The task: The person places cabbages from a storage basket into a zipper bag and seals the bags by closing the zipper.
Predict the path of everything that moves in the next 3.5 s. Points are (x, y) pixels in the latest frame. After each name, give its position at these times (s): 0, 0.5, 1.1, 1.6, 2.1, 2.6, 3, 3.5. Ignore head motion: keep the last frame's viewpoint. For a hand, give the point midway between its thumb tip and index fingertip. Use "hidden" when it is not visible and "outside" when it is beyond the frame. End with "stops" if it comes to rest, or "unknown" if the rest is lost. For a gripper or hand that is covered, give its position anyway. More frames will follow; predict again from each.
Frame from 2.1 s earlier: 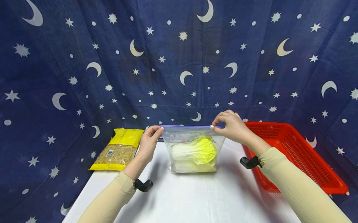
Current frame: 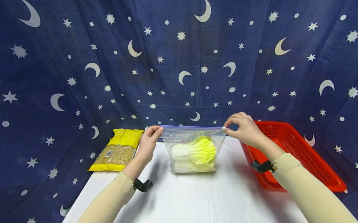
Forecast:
clear zipper bag with cabbage inside: (193, 149) (193, 150) (193, 150) (193, 147) (193, 136) (193, 144) (193, 155) (192, 170)
left hand: (163, 129) (163, 129) (163, 129) (164, 126) (163, 121) (161, 137) (160, 163) (159, 190)
right hand: (227, 130) (229, 130) (230, 130) (228, 125) (227, 120) (228, 136) (230, 167) (230, 195)

